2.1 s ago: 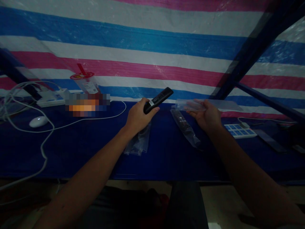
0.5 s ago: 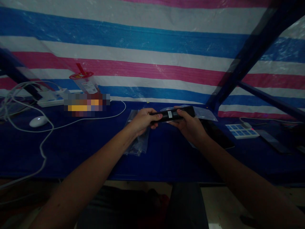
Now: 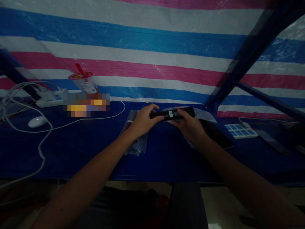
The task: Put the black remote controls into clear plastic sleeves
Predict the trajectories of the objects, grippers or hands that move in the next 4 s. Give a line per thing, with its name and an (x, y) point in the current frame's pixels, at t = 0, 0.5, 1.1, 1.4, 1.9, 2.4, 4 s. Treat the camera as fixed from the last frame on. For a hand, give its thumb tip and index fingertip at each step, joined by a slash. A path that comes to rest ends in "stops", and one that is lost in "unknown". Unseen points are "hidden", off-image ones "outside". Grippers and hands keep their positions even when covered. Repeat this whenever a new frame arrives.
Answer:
black remote control: (173, 114) (177, 113) (177, 112) (177, 113) (173, 114) (174, 113) (150, 107)
black battery cover: (159, 115) (153, 111) (150, 106) (155, 112) (160, 115) (162, 115) (140, 107)
left hand: (164, 119)/(161, 112) (160, 112)/(158, 110) (155, 106)/(156, 110) (161, 117)/(159, 109) (163, 122)/(164, 112) (158, 113)/(160, 111) (134, 103)/(137, 104)
right hand: (178, 109)/(177, 109) (181, 107)/(181, 108) (184, 106)/(183, 108) (182, 107)/(181, 108) (178, 109)/(178, 108) (180, 108)/(179, 106) (193, 101)/(186, 103)

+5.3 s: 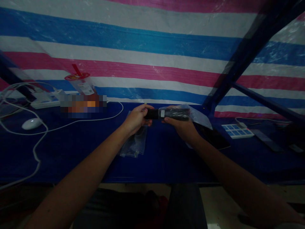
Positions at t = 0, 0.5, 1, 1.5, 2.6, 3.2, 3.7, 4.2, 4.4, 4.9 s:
black remote control: (166, 114) (167, 117) (164, 116) (170, 110) (152, 131) (151, 135) (152, 135) (148, 132) (145, 134) (145, 134)
clear plastic sleeve: (187, 113) (195, 118) (192, 119) (163, 109) (150, 136) (151, 139) (153, 138) (147, 135) (146, 138) (146, 138)
black remote control: hidden hidden hidden hidden (180, 122) (180, 122) (180, 122) (180, 122) (186, 131) (182, 128)
clear plastic sleeve: (187, 137) (187, 137) (187, 137) (187, 137) (187, 137) (187, 137) (187, 137) (187, 137) (187, 134) (182, 129)
left hand: (150, 110)/(153, 109) (160, 111)/(158, 110) (155, 111)/(152, 113) (137, 104)/(138, 106) (149, 112)/(149, 114) (150, 117)/(151, 115) (141, 112)/(143, 112) (143, 113)/(144, 114) stops
right hand: (165, 118)/(167, 110) (157, 119)/(160, 111) (157, 120)/(160, 111) (176, 108)/(177, 108) (154, 118)/(153, 116) (151, 121)/(155, 122) (155, 127)/(154, 129) (152, 122)/(152, 128) (168, 113)/(170, 113) (171, 121)/(175, 120)

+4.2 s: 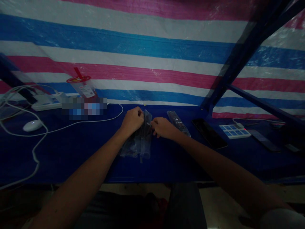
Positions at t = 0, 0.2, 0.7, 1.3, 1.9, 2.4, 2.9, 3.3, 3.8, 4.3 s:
black remote control: (178, 123) (183, 131) (180, 128) (166, 111) (154, 110) (151, 109) (142, 104) (141, 107) (150, 112) (146, 115)
clear plastic sleeve: (179, 125) (185, 134) (180, 130) (166, 110) (157, 109) (154, 107) (154, 97) (159, 96) (171, 104) (176, 98)
left hand: (142, 114)/(143, 115) (142, 114)/(143, 115) (143, 113)/(144, 114) (159, 126)/(155, 113) (145, 122)/(147, 115) (141, 121)/(141, 114) (142, 117)/(140, 113) (142, 117)/(139, 114) (145, 120)/(145, 115) (149, 125)/(152, 131)
right hand: (151, 123)/(151, 129) (167, 115)/(168, 115) (170, 122)/(173, 121) (160, 107)/(163, 110) (171, 97)/(164, 102) (169, 95)/(165, 100) (170, 76)/(163, 85) (182, 75)/(171, 81) (163, 109)/(164, 100) (161, 118)/(158, 99)

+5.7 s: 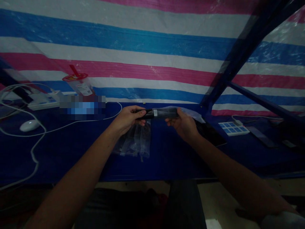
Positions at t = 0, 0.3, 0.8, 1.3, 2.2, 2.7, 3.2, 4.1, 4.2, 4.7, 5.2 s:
black remote control: (158, 113) (138, 100) (158, 109) (161, 112) (163, 113) (163, 114) (164, 115) (164, 115) (164, 115) (162, 115) (161, 114)
clear plastic sleeve: (179, 113) (186, 109) (176, 116) (177, 116) (180, 116) (180, 116) (181, 117) (181, 117) (181, 117) (180, 118) (177, 118)
black battery cover: (146, 114) (128, 103) (147, 110) (149, 113) (151, 113) (142, 113) (139, 109) (145, 114) (145, 115) (149, 116) (149, 114)
left hand: (147, 113)/(146, 111) (127, 102)/(126, 102) (148, 108)/(146, 107) (150, 110)/(148, 109) (151, 113)/(153, 109) (149, 111)/(149, 109) (140, 101)/(142, 110) (152, 118)/(150, 111) (152, 119)/(151, 112) (153, 122)/(154, 112) (152, 115)/(153, 111)
right hand: (177, 107)/(171, 112) (185, 105)/(178, 107) (171, 108)/(165, 110) (169, 110)/(165, 110) (170, 110)/(170, 112) (170, 111)/(170, 112) (171, 111)/(170, 113) (171, 111)/(170, 113) (171, 111)/(170, 113) (169, 112)/(169, 113) (168, 111)/(168, 113)

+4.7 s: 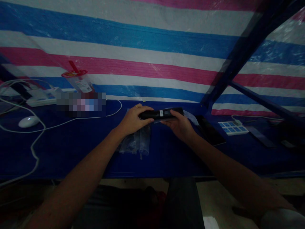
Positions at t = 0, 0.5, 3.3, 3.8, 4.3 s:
black remote control: (163, 114) (161, 113) hidden hidden (141, 109)
clear plastic sleeve: (180, 116) (177, 117) (177, 111) stops
black battery cover: (149, 114) (149, 113) hidden hidden (130, 108)
left hand: (153, 120)/(154, 111) (152, 113)/(154, 109) unknown
right hand: (170, 110)/(169, 112) (169, 110)/(168, 112) (175, 108)/(169, 107) (174, 108)/(169, 108) (172, 109)/(167, 109)

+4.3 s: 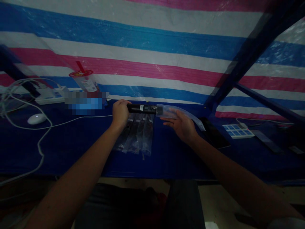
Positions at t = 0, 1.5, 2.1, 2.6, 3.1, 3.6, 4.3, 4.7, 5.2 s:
black remote control: (144, 109) (160, 112) (172, 112) (173, 111) (163, 123) (158, 128) (163, 128) stops
clear plastic sleeve: (182, 114) (176, 114) (168, 111) (169, 111) (161, 126) (159, 131) (164, 131) stops
left hand: (127, 103)/(130, 104) (143, 108)/(142, 110) (144, 105)/(141, 107) (151, 107)/(146, 111) (134, 108)/(130, 109) (139, 114)/(136, 115) (135, 107)/(132, 112) (135, 111)/(133, 115) (135, 112)/(134, 114)
right hand: (176, 110)/(170, 110) (165, 114)/(168, 107) (177, 110)/(176, 108) (181, 107)/(180, 106) (171, 116)/(170, 112) (152, 127)/(158, 108) (171, 109)/(169, 111) (169, 114)/(169, 117) (169, 116)/(168, 118)

